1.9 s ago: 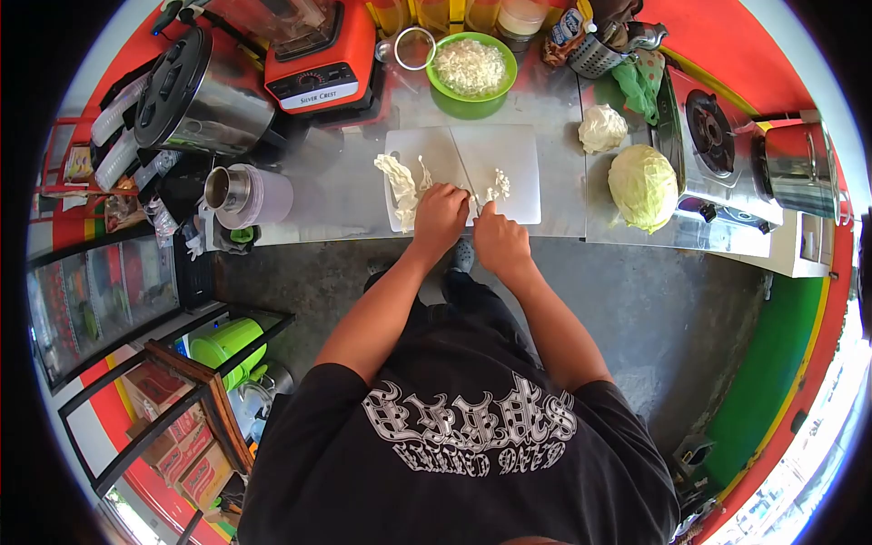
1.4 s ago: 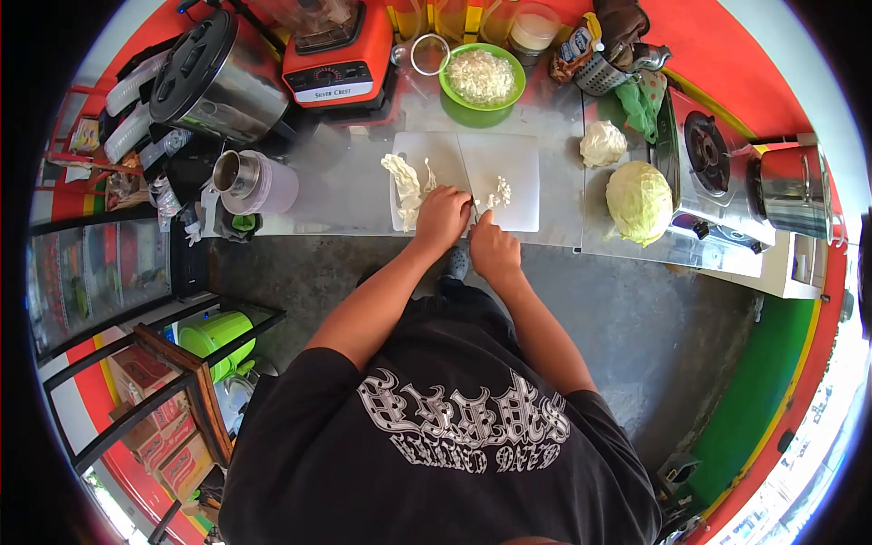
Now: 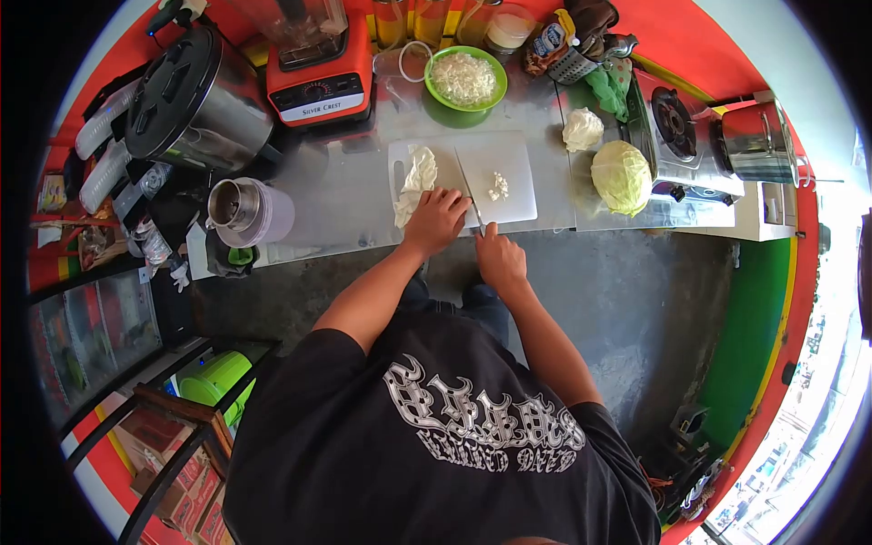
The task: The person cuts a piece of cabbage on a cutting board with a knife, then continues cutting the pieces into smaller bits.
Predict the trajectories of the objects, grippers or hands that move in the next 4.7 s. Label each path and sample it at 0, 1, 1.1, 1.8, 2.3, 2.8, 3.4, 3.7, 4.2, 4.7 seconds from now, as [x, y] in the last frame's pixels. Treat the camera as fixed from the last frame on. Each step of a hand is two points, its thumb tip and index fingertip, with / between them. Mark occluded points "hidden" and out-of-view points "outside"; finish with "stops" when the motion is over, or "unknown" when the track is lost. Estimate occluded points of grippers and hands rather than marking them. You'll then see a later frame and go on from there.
kitchen knife with black handle: [471, 198] [469, 192] [469, 196] [466, 192] [463, 191] [461, 187] [461, 193] [457, 184] [462, 192] [488, 191]
left hand: [463, 211]/[466, 199] [464, 207]/[465, 201] [465, 206]/[466, 201] [461, 207]/[463, 202] [460, 207]/[460, 203] [459, 206]/[457, 203] [458, 205]/[457, 202] [459, 202]/[457, 201] [434, 181]/[436, 176] [434, 196]/[432, 193]
right hand: [476, 235]/[492, 234] [472, 225]/[488, 223] [471, 229]/[485, 229] [468, 223]/[482, 223] [469, 226]/[480, 228] [463, 219]/[479, 218] [464, 224]/[479, 223] [464, 215]/[478, 216] [477, 227]/[490, 223] [500, 223]/[513, 221]

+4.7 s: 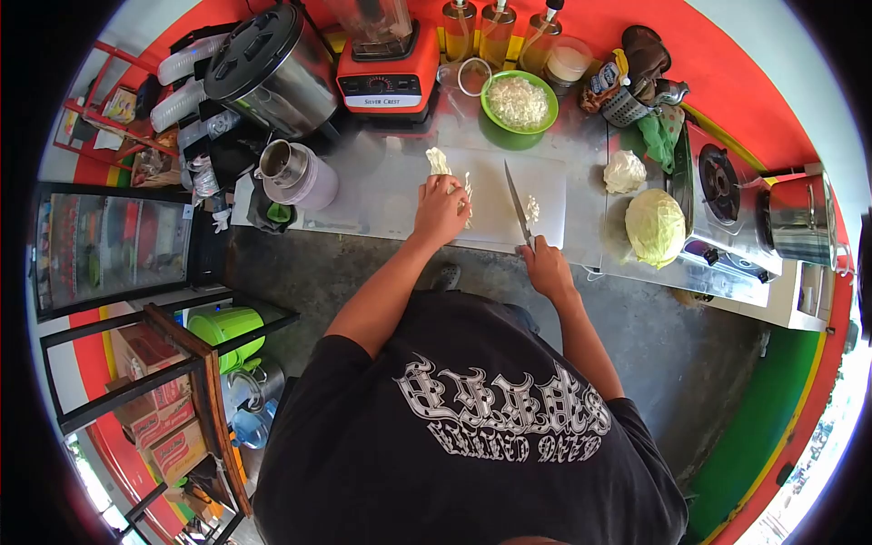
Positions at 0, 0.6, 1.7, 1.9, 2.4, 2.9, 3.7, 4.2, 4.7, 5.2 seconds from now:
kitchen knife with black handle: [519, 211] [533, 220] [512, 224] [512, 222] [508, 218] [506, 210] [506, 207] stops
left hand: [466, 204]/[464, 200] [485, 223]/[491, 212] [489, 219]/[492, 217] [486, 222]/[492, 221] [477, 228]/[496, 219] [479, 226]/[496, 219] [485, 220]/[493, 215] [486, 220]/[493, 215] [486, 219]/[490, 215] [488, 218]/[486, 214]
right hand: [523, 245]/[537, 246] [536, 256]/[548, 253] [515, 260]/[529, 262] [512, 260]/[527, 261] [503, 249]/[515, 254] [498, 244]/[515, 246] [499, 239]/[516, 241] [494, 242]/[510, 244] stops

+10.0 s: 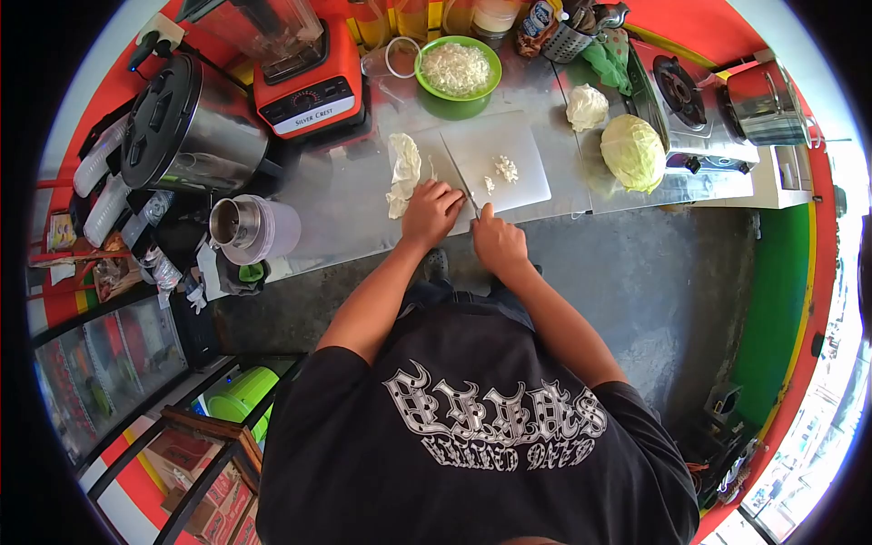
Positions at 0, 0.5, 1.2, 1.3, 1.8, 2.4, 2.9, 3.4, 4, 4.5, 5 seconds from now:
kitchen knife with black handle: [465, 183] [463, 183] [460, 182] [460, 184] [459, 186] [458, 184] [461, 179] [467, 204] [507, 190] [491, 204] [504, 193]
thin cabbage strip: hidden hidden hidden hidden hidden hidden hidden [437, 208] [449, 204] [446, 190] [462, 182]
left hand: [461, 198]/[460, 194] [458, 201]/[458, 194] [457, 200]/[455, 194] [457, 200]/[455, 195] [457, 200]/[454, 195] [454, 198]/[451, 192] [453, 194]/[450, 186] [423, 203]/[429, 193] [443, 205]/[444, 199] [439, 189]/[437, 184] [454, 183]/[455, 175]
right hand: [473, 222]/[489, 218] [473, 218]/[489, 214] [469, 220]/[486, 215] [469, 222]/[487, 215] [466, 225]/[483, 220] [466, 217]/[484, 214] [468, 210]/[483, 209] [495, 238]/[506, 229] [528, 224]/[539, 221] [517, 237]/[527, 234] [519, 229]/[530, 230]

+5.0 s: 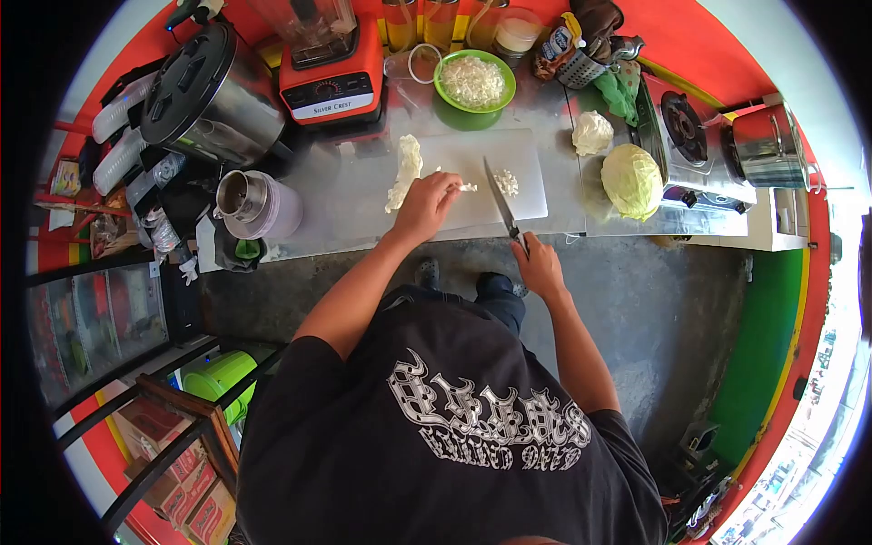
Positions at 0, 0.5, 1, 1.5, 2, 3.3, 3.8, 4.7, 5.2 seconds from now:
kitchen knife with black handle: [503, 206] [486, 201] [480, 204] [476, 205] [473, 200] [466, 192] [466, 188] [462, 193] [459, 198]
thin cabbage strip: [465, 188] [472, 204] [474, 204] [473, 206] [472, 204] [463, 205] stops
left hand: [457, 188]/[459, 181] [466, 208]/[467, 202] [467, 209]/[473, 202] [468, 208]/[470, 202] [467, 206]/[467, 199] [459, 206]/[459, 201] stops
right hand: [513, 241]/[524, 244] [492, 235]/[504, 239] [486, 240]/[499, 244] [476, 237]/[490, 242] [475, 232]/[489, 237] [469, 227]/[483, 229] [469, 225]/[484, 227] [464, 225]/[480, 227] [462, 233]/[478, 236]

